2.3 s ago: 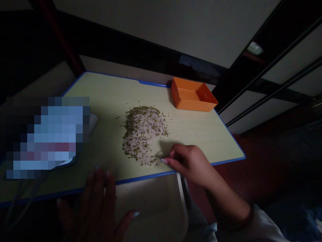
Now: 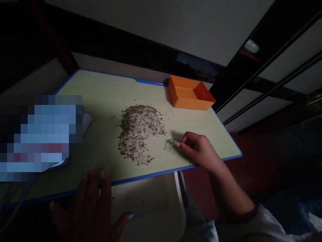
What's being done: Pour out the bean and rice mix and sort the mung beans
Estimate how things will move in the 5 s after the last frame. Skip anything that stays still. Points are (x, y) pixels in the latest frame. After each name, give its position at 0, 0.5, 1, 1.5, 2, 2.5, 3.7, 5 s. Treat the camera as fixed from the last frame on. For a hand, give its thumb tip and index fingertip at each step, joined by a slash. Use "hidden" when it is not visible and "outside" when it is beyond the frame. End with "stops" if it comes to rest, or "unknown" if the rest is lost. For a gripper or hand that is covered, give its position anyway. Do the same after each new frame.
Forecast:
small clear plastic scraper: (170, 146) (166, 143) (166, 155) (166, 154) (166, 155) (162, 164) (156, 160) (159, 154)
right hand: (176, 144)/(183, 148) (170, 142)/(176, 142) (169, 154)/(175, 151) (169, 153)/(176, 150) (169, 154)/(176, 151) (165, 162)/(172, 159) (162, 161)/(168, 164) (166, 153)/(174, 159)

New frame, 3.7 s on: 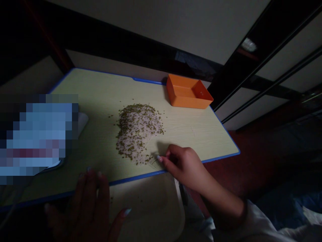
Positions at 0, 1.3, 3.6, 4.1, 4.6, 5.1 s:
small clear plastic scraper: (154, 159) (158, 153) (192, 127) (195, 127) (175, 133) (151, 147)
right hand: (160, 160)/(167, 163) (164, 152)/(172, 158) (194, 125)/(197, 130) (199, 124)/(200, 129) (181, 132)/(186, 137) (154, 145)/(162, 143)

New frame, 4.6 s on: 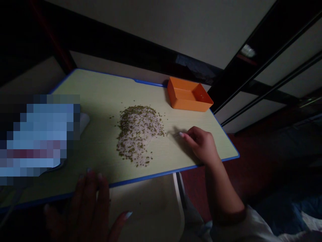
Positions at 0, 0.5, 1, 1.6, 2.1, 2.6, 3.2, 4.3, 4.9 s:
small clear plastic scraper: (176, 135) (151, 149) (147, 154) (150, 158) (157, 155) (160, 157) (158, 165) (154, 165) (159, 151)
left hand: (121, 207)/(106, 182) (128, 209)/(106, 182) (119, 207)/(105, 183) (119, 208)/(104, 183) (119, 208)/(105, 183) (120, 206)/(105, 183) (118, 204)/(105, 182) (114, 204)/(106, 181) (118, 203)/(106, 181)
right hand: (182, 134)/(186, 140) (154, 147)/(163, 145) (146, 152)/(155, 146) (151, 153)/(159, 148) (158, 153)/(165, 148) (162, 155)/(169, 152) (160, 163)/(166, 157) (160, 163)/(164, 158) (165, 148)/(171, 151)

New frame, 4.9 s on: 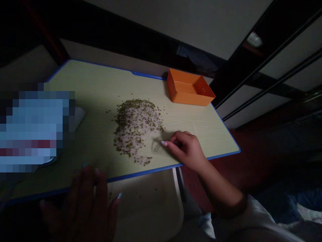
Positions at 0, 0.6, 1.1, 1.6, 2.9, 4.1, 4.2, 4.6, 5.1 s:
small clear plastic scraper: (158, 147) (155, 149) (152, 152) (155, 144) (161, 141) (153, 144) (151, 144) (156, 141) (164, 130)
right hand: (163, 143)/(170, 147) (161, 145)/(169, 148) (158, 148)/(165, 150) (163, 141)/(169, 146) (168, 140)/(173, 146) (160, 142)/(166, 149) (157, 143)/(164, 150) (162, 140)/(168, 147) (167, 128)/(175, 133)

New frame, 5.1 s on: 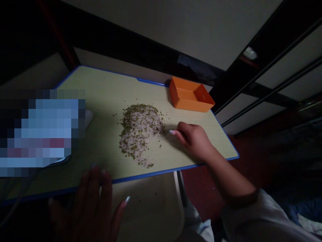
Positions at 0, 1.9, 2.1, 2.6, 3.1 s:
small clear plastic scraper: (167, 134) (157, 165) (161, 166) (152, 180) (155, 167)
left hand: (122, 197)/(108, 177) (116, 198)/(108, 176) (118, 198)/(109, 178) stops
right hand: (170, 132)/(177, 137) (162, 162)/(170, 161) (166, 164)/(174, 167) (152, 189)/(164, 189) (156, 172)/(168, 175)

